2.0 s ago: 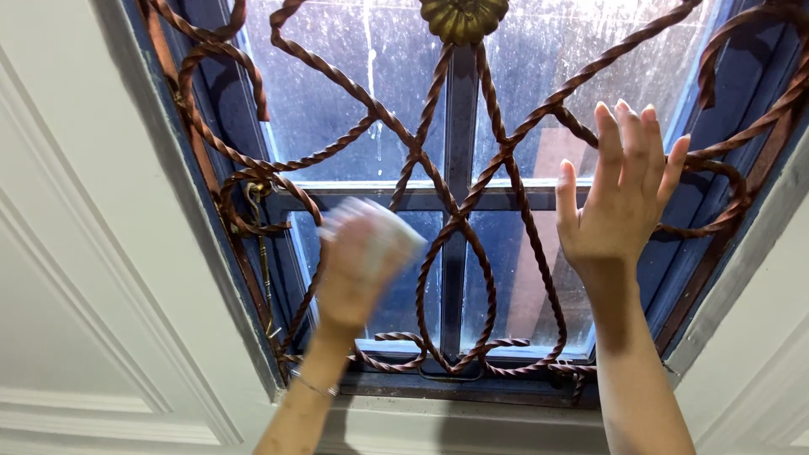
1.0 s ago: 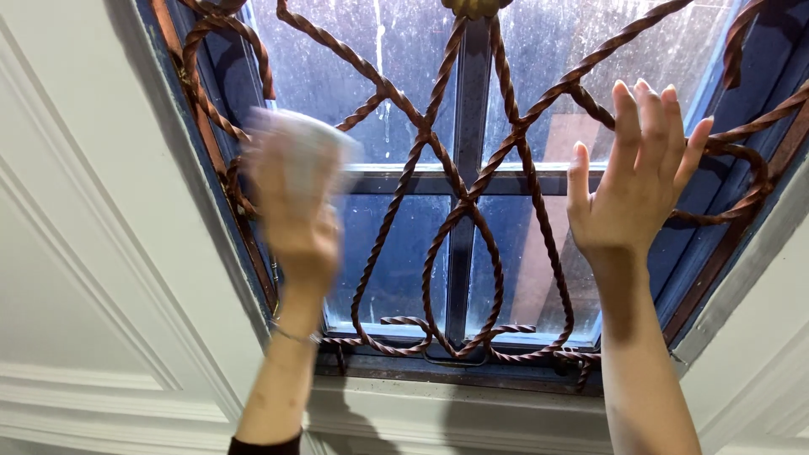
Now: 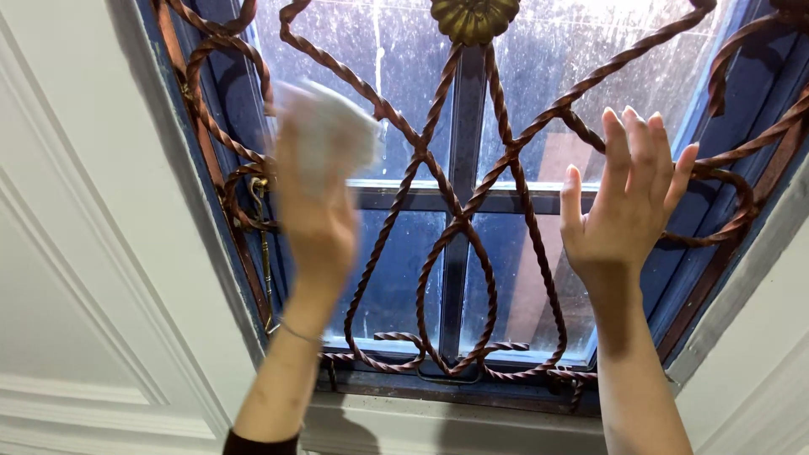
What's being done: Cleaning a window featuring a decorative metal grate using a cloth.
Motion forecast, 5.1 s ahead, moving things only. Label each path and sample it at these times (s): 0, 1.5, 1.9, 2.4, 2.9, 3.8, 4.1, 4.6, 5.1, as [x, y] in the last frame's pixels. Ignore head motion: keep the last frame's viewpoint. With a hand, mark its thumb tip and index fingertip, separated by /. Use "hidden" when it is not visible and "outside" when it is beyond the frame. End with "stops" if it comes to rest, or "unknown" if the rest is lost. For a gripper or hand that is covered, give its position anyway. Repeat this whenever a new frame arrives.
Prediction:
pale grey and pink cleaning cloth: [325, 130] [481, 216] [226, 118] [478, 210] [226, 89] [197, 87] [430, 157] [270, 102] [332, 116]
left hand: [334, 170]/[324, 127] [491, 246]/[521, 239] [251, 137]/[205, 96] [477, 228]/[517, 225] [247, 120]/[206, 74] [211, 121]/[196, 75] [416, 172]/[454, 156] [299, 121]/[251, 74] [340, 147]/[345, 105]

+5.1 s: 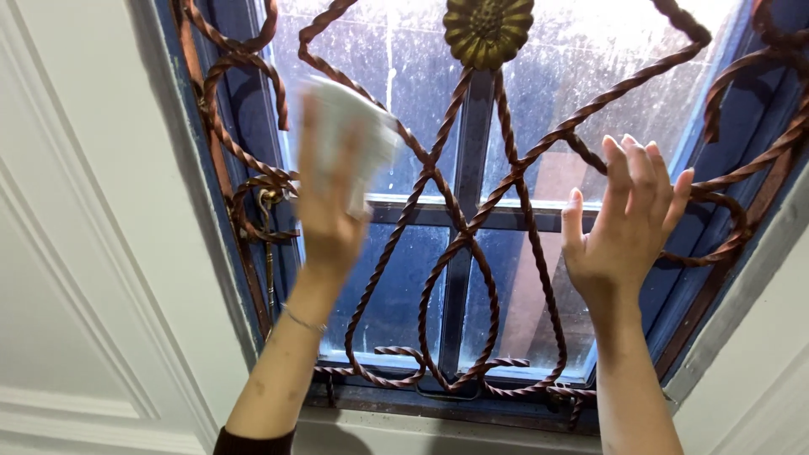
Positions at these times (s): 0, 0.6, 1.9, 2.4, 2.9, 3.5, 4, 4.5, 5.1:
pale grey and pink cleaning cloth: [346, 135] [224, 111] [398, 163] [414, 187] [456, 234] [245, 199] [416, 265] [245, 210] [449, 277]
left hand: [352, 165]/[361, 126] [263, 125]/[224, 91] [413, 201]/[428, 171] [428, 221]/[446, 197] [469, 266]/[491, 259] [256, 225]/[254, 185] [427, 285]/[427, 262] [272, 226]/[264, 194] [474, 300]/[491, 295]
right hand: [577, 195]/[610, 150] [578, 197]/[647, 143] [601, 197]/[649, 145] [603, 197]/[647, 143] [603, 196]/[646, 141] [598, 197]/[624, 143] stops

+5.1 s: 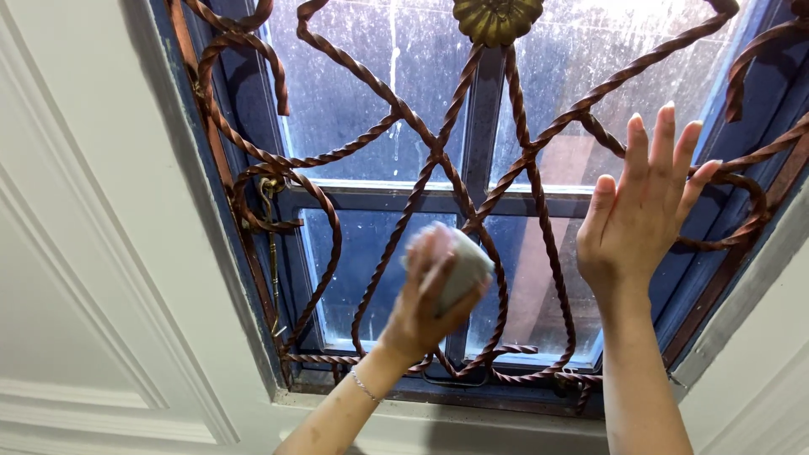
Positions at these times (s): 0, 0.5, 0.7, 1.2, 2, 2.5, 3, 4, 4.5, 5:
pale grey and pink cleaning cloth: [450, 264] [289, 202] [383, 228] [368, 220] [469, 278] [248, 178] [516, 223] [505, 225] [295, 58] [430, 126]
left hand: [475, 287]/[494, 283] [303, 222]/[298, 185] [399, 245]/[408, 231] [384, 236]/[389, 223] [492, 307]/[512, 301] [280, 192]/[265, 158] [539, 254]/[569, 242] [518, 250]/[553, 253] [302, 93]/[297, 47] [428, 152]/[483, 140]
right hand: [608, 180]/[638, 121] [607, 177]/[636, 121] [606, 176]/[635, 120] [600, 175]/[630, 123] [594, 172]/[625, 123] stops

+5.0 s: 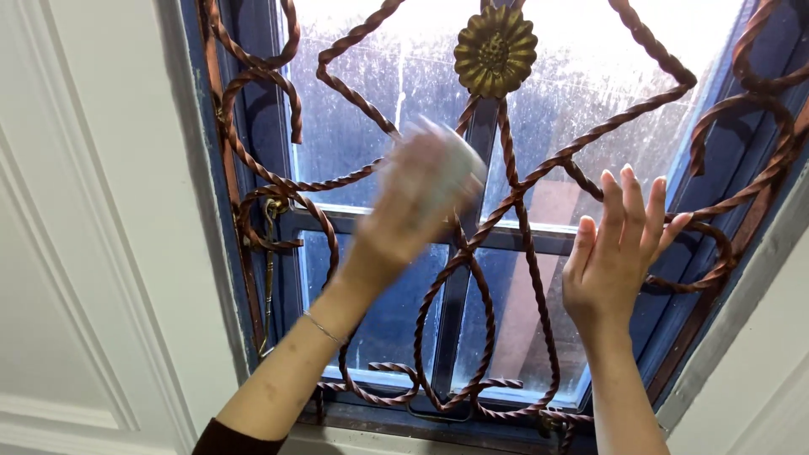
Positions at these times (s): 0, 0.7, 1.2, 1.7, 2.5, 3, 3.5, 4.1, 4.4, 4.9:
pale grey and pink cleaning cloth: [435, 168] [493, 229] [351, 132] [490, 261] [360, 160] [436, 218] [359, 162] [337, 165] [410, 185] [404, 184]
left hand: [431, 191]/[482, 184] [503, 232]/[541, 231] [343, 157]/[392, 149] [484, 273]/[526, 279] [339, 185]/[366, 147] [437, 245]/[463, 234] [357, 195]/[377, 157] [338, 191]/[366, 166] [405, 213]/[419, 194] [420, 213]/[439, 192]
right hand: [586, 221]/[606, 176] [575, 220]/[609, 177] stops

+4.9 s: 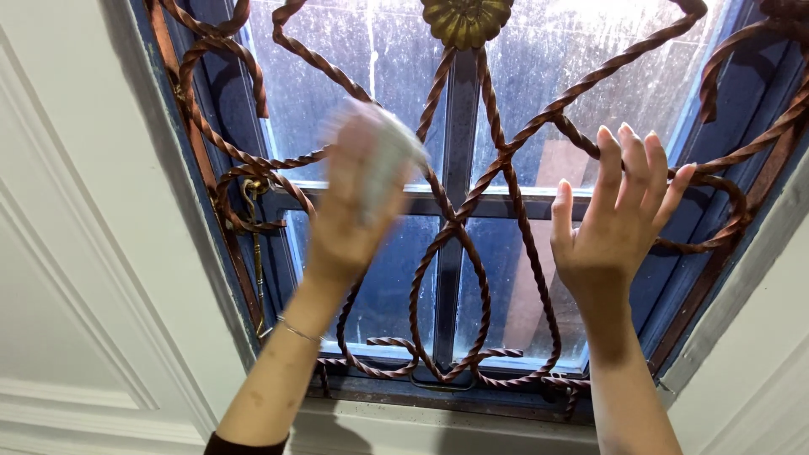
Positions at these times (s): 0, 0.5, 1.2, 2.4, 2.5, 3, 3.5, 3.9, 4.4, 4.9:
pale grey and pink cleaning cloth: [379, 154] [426, 165] [247, 107] [471, 257] [449, 236] [372, 159] [473, 235] [301, 42] [460, 112] outside
left hand: [401, 185]/[415, 160] [427, 193]/[458, 169] [260, 117]/[251, 80] [489, 283]/[521, 282] [466, 276]/[466, 242] [378, 193]/[385, 159] [480, 260]/[500, 247] [315, 74]/[315, 27] [463, 141]/[506, 129] [357, 31]/outside
right hand: [566, 185]/[604, 142] [565, 186]/[604, 141] [566, 188]/[612, 131] [555, 184]/[618, 134] stops

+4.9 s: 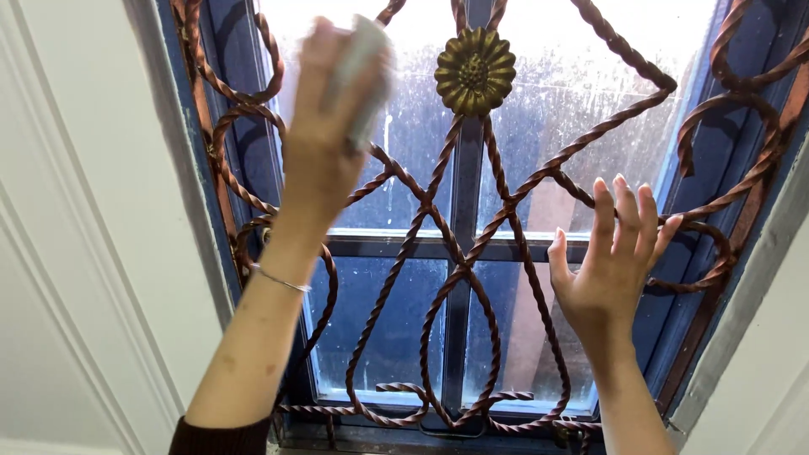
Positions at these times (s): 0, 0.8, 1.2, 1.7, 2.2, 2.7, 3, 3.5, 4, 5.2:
pale grey and pink cleaning cloth: [351, 73] [202, 75] [366, 153] [301, 138] [464, 210] [449, 219] [419, 221] [636, 103] [442, 253] [629, 134]
left hand: [372, 104]/[383, 48] [231, 97]/[199, 47] [373, 177]/[402, 159] [298, 158]/[320, 125] [485, 224]/[508, 202] [450, 259]/[403, 152] [407, 252]/[374, 145] [387, 213]/[369, 147] [372, 197]/[365, 143] [377, 197]/[334, 137]
right hand: [559, 238]/[598, 186] [558, 238]/[596, 186] [559, 238]/[597, 185] [559, 238]/[595, 186] [567, 236]/[598, 187] [427, 255]/[458, 194] [397, 251]/[434, 192] [617, 115]/[625, 85] [418, 269]/[386, 268] [640, 140]/[595, 114]

